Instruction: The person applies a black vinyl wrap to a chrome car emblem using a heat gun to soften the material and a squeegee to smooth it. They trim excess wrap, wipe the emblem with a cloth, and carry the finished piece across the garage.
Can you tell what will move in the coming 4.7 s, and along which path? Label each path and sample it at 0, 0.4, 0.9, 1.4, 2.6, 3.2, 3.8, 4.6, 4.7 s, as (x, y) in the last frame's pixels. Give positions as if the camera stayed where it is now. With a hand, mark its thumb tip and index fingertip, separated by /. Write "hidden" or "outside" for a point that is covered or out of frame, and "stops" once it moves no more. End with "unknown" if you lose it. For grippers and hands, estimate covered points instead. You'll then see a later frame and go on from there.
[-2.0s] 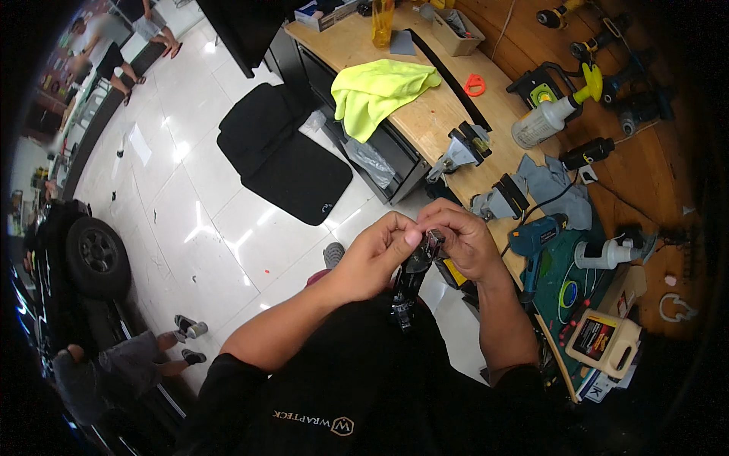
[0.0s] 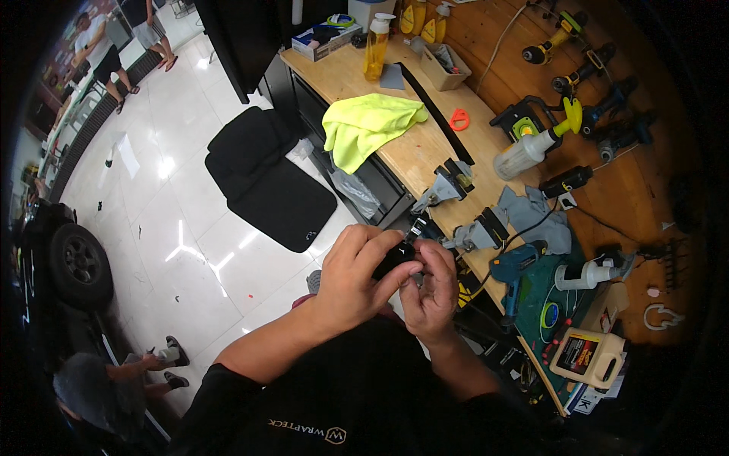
glossy black car door handle: (395, 258) (370, 274) (369, 275) (371, 281) (356, 282) (358, 279) (339, 240) (257, 163) (270, 145)
neon yellow microfiber cloth: (367, 125) (367, 125) (367, 125) (367, 125) (367, 125) (367, 125) (367, 125) (359, 122) (329, 143)
left hand: (413, 269)/(400, 236) (395, 285)/(374, 256) (393, 287)/(370, 261) (394, 299)/(372, 271) (365, 246)/(364, 240) (366, 245)/(361, 234) (344, 267)/(328, 235) (267, 187)/(249, 164) (275, 176)/(257, 149)
right hand: (407, 275)/(426, 245) (388, 293)/(388, 255) (386, 292)/(386, 257) (388, 301)/(393, 269) (363, 263)/(364, 236) (368, 254)/(370, 230) (346, 230)/(352, 208) (371, 72)/(368, 77) (322, 99)/(319, 96)

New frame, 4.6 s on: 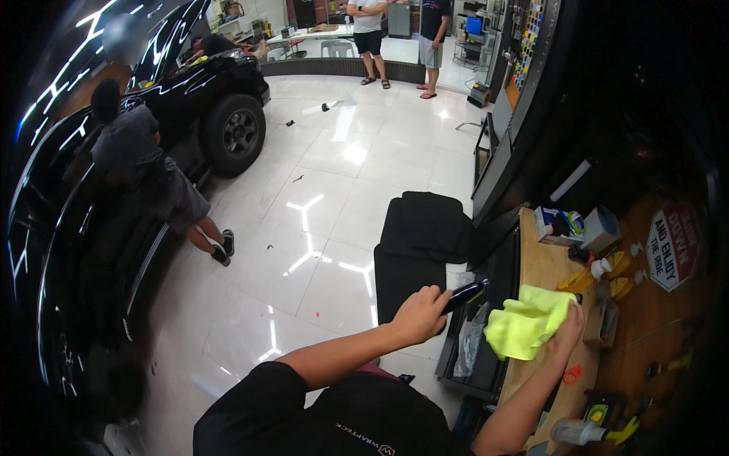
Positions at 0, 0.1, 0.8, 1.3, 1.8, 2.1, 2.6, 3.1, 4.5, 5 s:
glossy black car door handle: (459, 298) (480, 301) (489, 298) (477, 303) (493, 311) (517, 352) (464, 407) (433, 450) (510, 366) (519, 394)
neon yellow microfiber cloth: (526, 321) (500, 322) (496, 325) (534, 332) (540, 339) stops
left hand: (447, 318)/(454, 292) (460, 320)/(472, 295) (468, 313)/(481, 287) (461, 320)/(472, 294) (472, 329)/(488, 305) (495, 364)/(514, 342) (465, 396)/(475, 404) (436, 442)/(448, 445) (515, 347)/(517, 375) (519, 385)/(530, 390)
right hand: (568, 306)/(563, 305) (532, 306)/(532, 299) (545, 327)/(538, 325) (546, 320)/(556, 310) (516, 340)/(527, 330) (495, 369)/(498, 360) (451, 443)/(451, 428) outside (489, 395)/(482, 385) (483, 416)/(486, 401)

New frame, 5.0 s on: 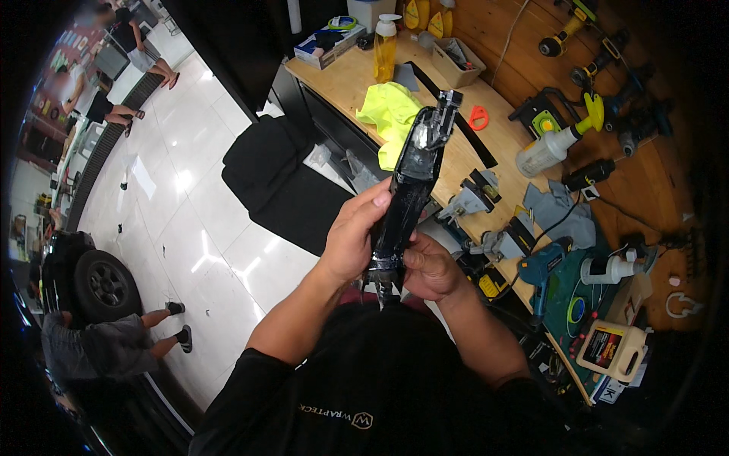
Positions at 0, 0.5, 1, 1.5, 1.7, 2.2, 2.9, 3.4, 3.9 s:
glossy black car door handle: (408, 196) (375, 171) (378, 171) (291, 161) (305, 172) (418, 212) (256, 308) (225, 340) (301, 260)
left hand: (383, 194)/(413, 181) (362, 188)/(377, 164) (369, 223)/(385, 198) (289, 194)/(285, 179) (290, 197)/(285, 183) (326, 252)/(320, 242) (253, 316)/(245, 315) (225, 352)/(223, 350) (279, 273)/(285, 270)
right hand: (406, 250)/(392, 235) (413, 244)/(383, 216) (401, 243)/(388, 212) (435, 241)/(440, 221) (385, 280)/(392, 263) (423, 346)/(434, 334) unknown

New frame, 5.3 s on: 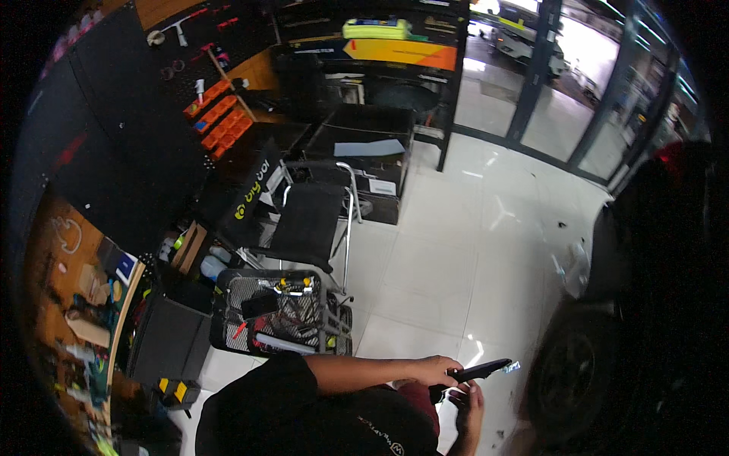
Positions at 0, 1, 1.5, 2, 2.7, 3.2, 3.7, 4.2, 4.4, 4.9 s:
glossy black car door handle: (476, 372) (536, 141) (550, 124) (593, 124) (632, 151) (643, 165) (656, 180) (675, 209) (682, 219) (697, 245)
left hand: (452, 383)/(458, 373) (531, 145)/(529, 143) (548, 128)/(545, 127) (589, 123)/(589, 122) (629, 149)/(628, 150) (639, 158)/(639, 159) (653, 176)/(653, 177) (674, 207)/(674, 209) (681, 216)/(681, 218) (696, 241)/(695, 244)
right hand: (476, 387)/(468, 380) (558, 191)/(557, 195) (584, 149)/(584, 152) (601, 168)/(600, 173) (628, 203)/(627, 207) (646, 210)/(645, 212) (648, 212)/(646, 216) (663, 231)/(660, 234) (684, 251)/(683, 254) (675, 253)/(673, 253)

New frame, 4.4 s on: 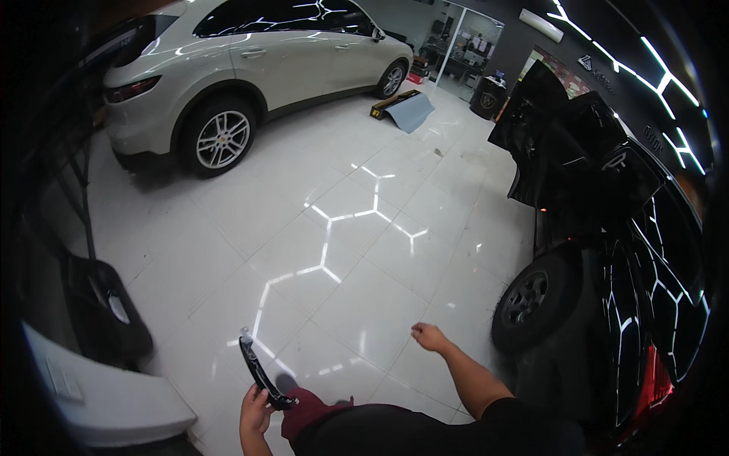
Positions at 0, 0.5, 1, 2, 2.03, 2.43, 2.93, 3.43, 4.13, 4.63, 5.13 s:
glossy black car door handle: (257, 373) (240, 212) (340, 234) outside outside outside outside hidden hidden hidden hidden
left hand: (267, 391)/(267, 384) (237, 224)/(242, 224) (327, 234)/(331, 243) outside outside outside outside unknown
right hand: (412, 333)/(414, 329) (377, 345)/(381, 352) (359, 344)/(357, 349) outside/(204, 455) outside outside outside unknown

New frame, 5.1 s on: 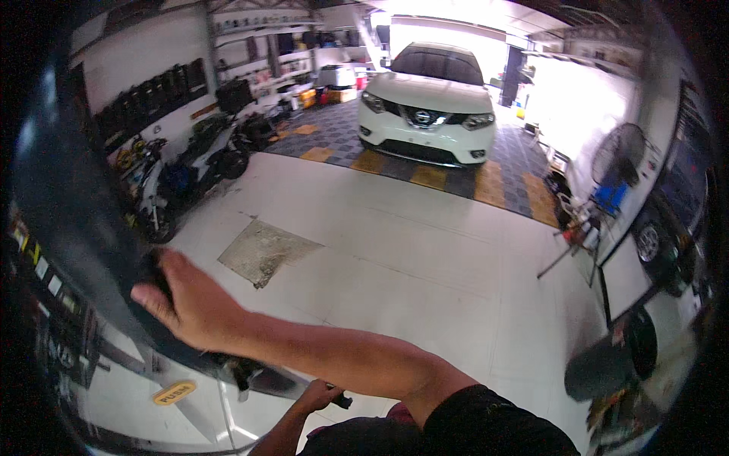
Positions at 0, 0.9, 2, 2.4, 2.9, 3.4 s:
glossy black car door handle: (339, 399) (309, 219) (264, 151) (279, 119) (289, 105) (309, 90)
glass door with yellow PUSH sticker: (114, 365) (191, 411) hidden hidden hidden hidden
left hand: (341, 388)/(339, 385) (315, 225)/(310, 228) (267, 153)/(264, 156) (280, 120)/(278, 122) (292, 106)/(291, 108) (310, 90)/(310, 92)
right hand: (137, 296)/(154, 269) (394, 204)/(392, 202) (317, 167)/(321, 170) (351, 168)/(351, 173) (328, 123)/(330, 126) (349, 138)/(349, 140)

